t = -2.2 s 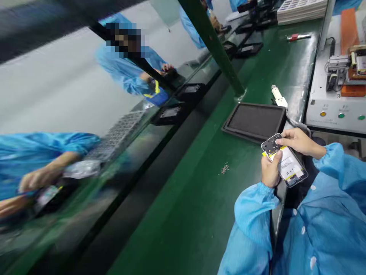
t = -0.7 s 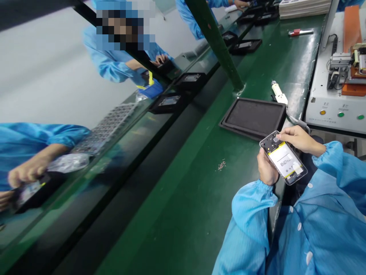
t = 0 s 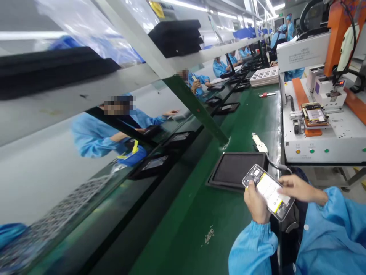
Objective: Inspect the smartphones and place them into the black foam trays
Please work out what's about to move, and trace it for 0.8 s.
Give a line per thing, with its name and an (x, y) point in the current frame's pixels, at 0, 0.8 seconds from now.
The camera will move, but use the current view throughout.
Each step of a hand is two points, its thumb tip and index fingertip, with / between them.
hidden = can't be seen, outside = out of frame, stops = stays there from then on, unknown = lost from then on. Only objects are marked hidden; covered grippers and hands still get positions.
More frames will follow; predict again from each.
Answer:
smartphone with exposed white battery: (269, 192) (272, 183)
left hand: (253, 175)/(260, 180) (257, 169)/(264, 173)
right hand: (276, 189)/(275, 189) (259, 166)/(265, 167)

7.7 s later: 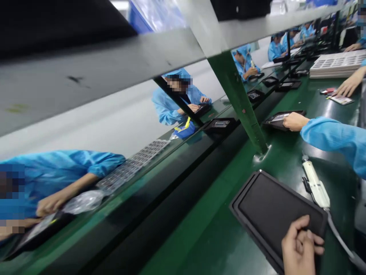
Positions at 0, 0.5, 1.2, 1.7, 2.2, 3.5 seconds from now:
smartphone with exposed white battery: hidden outside outside outside (364, 259) (290, 232)
smartphone with exposed white battery: (280, 118) (286, 194) (284, 226) (282, 201) (239, 250) outside
black foam tray: (283, 121) (290, 199) (289, 232) (288, 217) hidden (280, 216)
left hand: (309, 230)/(308, 220) (260, 228)/(244, 209) (266, 235)/(270, 228) (290, 197)/(285, 198) (239, 247)/(237, 236) (291, 271)/(263, 237)
right hand: (290, 126)/(288, 128) (322, 246)/(311, 236) outside outside outside/(352, 219) outside

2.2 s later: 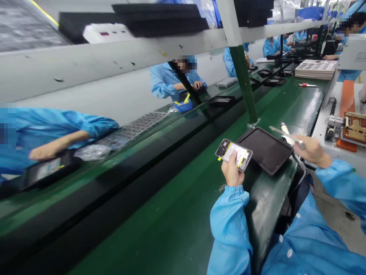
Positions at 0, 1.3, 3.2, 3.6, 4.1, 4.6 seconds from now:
smartphone with exposed white battery: (287, 136) (262, 145) (252, 158) (239, 189) (254, 168) (246, 185)
smartphone with exposed white battery: (234, 154) (349, 127) hidden hidden hidden hidden
black foam tray: hidden (258, 150) (253, 156) (237, 191) (252, 180) (253, 185)
left hand: (235, 151)/(233, 149) (261, 166)/(247, 160) (261, 176)/(248, 173) (250, 212)/(236, 210) (256, 202)/(243, 200) (255, 203)/(244, 201)
right hand: (295, 145)/(292, 139) (344, 113)/(354, 112) unknown

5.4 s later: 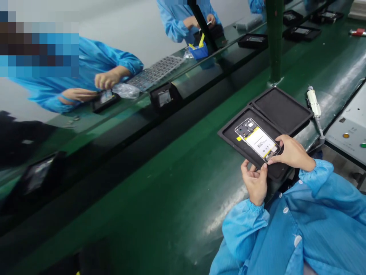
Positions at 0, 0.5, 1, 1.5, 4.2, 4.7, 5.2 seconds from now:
smartphone with exposed white battery: hidden hidden hidden hidden outside (273, 135) (279, 136)
smartphone with exposed white battery: (257, 140) (260, 133) (253, 145) (216, 156) hidden hidden hidden
black foam tray: (256, 142) (259, 145) (259, 151) (224, 160) hidden hidden hidden
left hand: (267, 164)/(251, 159) (266, 161)/(253, 157) (254, 167)/(244, 159) (215, 204)/(214, 190) (310, 144)/(307, 134) (276, 138)/(270, 131) (284, 139)/(278, 133)
right hand: (270, 162)/(276, 142) (275, 143)/(274, 142) (283, 150)/(286, 135) (243, 174)/(248, 148) (356, 141)/(353, 135) (307, 141)/(303, 139) (294, 149)/(288, 149)

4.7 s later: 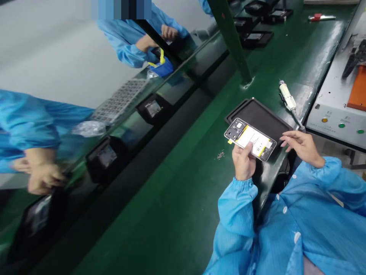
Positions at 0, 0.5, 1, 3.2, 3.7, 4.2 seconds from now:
smartphone with exposed white battery: (250, 140) (256, 139) (263, 115) hidden hidden hidden
left hand: (253, 142)/(248, 136) (260, 142)/(255, 135) (246, 141)/(242, 141) unknown
right hand: (285, 137)/(283, 135) (273, 149)/(269, 149) (275, 125)/(270, 121) unknown

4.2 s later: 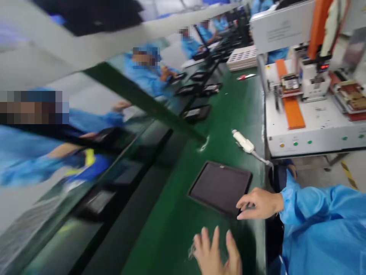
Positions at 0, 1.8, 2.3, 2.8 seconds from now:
smartphone with exposed white battery: hidden (196, 113) (216, 112) (205, 169)
black foam tray: hidden (200, 115) (220, 113) (215, 170)
right hand: (240, 218)/(239, 207) (199, 126)/(198, 122) (222, 121)/(216, 118) (227, 187)/(222, 186)

